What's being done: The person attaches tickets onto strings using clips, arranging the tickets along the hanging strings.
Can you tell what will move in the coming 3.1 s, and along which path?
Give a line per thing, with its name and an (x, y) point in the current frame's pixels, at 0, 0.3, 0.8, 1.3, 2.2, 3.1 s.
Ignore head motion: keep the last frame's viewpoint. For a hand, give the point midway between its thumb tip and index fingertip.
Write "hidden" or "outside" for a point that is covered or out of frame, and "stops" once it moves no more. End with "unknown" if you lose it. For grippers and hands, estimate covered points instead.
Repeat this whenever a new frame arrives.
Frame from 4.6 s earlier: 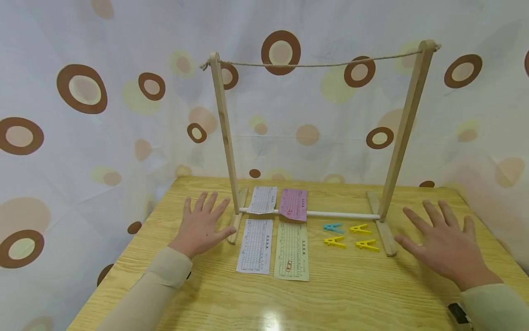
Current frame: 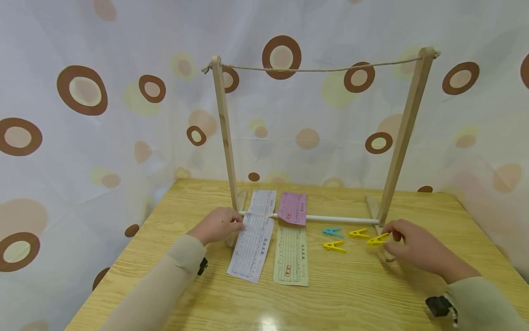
white paper ticket: (251, 247) (257, 245) (266, 230) (281, 209) (312, 171) (362, 135)
yellow clip: (379, 240) (382, 234) (387, 221) (396, 197) (413, 123) (415, 52)
left hand: (251, 226) (255, 222) (262, 214) (269, 196) (301, 159) (343, 124)
right hand: (381, 236) (385, 230) (392, 219) (402, 195) (424, 119) (429, 43)

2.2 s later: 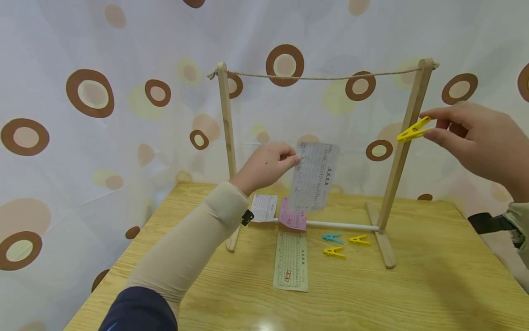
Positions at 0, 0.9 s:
white paper ticket: (314, 176) (363, 142)
yellow clip: (413, 131) (415, 62)
left hand: (303, 164) (344, 130)
right hand: (424, 127) (428, 54)

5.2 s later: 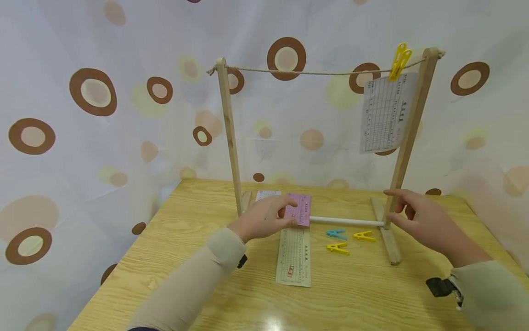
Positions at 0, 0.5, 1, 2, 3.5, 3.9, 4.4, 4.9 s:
pale yellow paper ticket: (294, 256) (294, 256) (294, 256) (295, 267) (291, 252) (292, 247) (294, 239) (300, 223)
yellow clip: (337, 247) (337, 247) (337, 247) (336, 253) (347, 240) (349, 228) (352, 218) (354, 204)
left hand: (302, 212) (292, 230) (292, 232) (287, 245) (288, 224) (290, 220) (292, 214) (297, 204)
right hand: (384, 203) (367, 228) (350, 245) (342, 254) (351, 235) (354, 225) (356, 214) (359, 200)

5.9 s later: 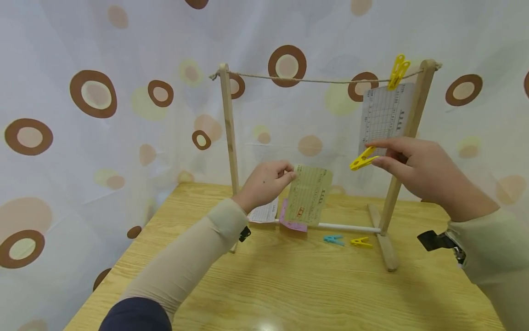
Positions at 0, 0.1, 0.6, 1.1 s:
pale yellow paper ticket: (309, 195) (311, 190) (324, 157) (326, 141)
yellow clip: (363, 160) (364, 153) (363, 109) (357, 85)
left hand: (300, 176) (302, 171) (312, 140) (314, 123)
right hand: (370, 156) (371, 148) (374, 104) (370, 77)

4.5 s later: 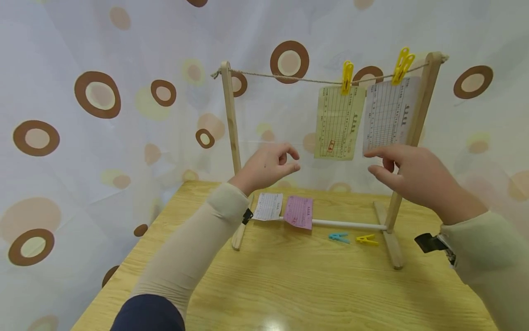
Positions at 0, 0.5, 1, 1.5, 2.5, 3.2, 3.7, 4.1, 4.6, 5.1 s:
pink paper ticket: (298, 212) (298, 212) (298, 212) (298, 212) (298, 217) (300, 237) stops
left hand: (304, 164) (296, 191) (290, 210) (290, 215) (291, 224) (291, 247) (293, 223) (294, 211) (296, 212) (296, 215)
right hand: (367, 165) (369, 197) (373, 228) (374, 236) (375, 240) stops

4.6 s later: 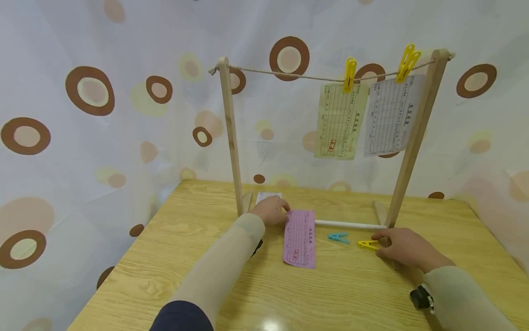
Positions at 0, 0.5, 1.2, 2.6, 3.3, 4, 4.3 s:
pink paper ticket: (300, 239) (300, 239) (307, 234) (290, 207) (289, 179) (290, 159) (290, 148)
yellow clip: (369, 245) (369, 245) (374, 238) (362, 202) (352, 154) (332, 107) (326, 81)
left hand: (295, 212) (295, 215) (300, 205) (288, 187) (282, 158) (282, 138) (283, 124)
right hand: (374, 243) (376, 244) (376, 235) (368, 199) (360, 153) (339, 107) (334, 81)

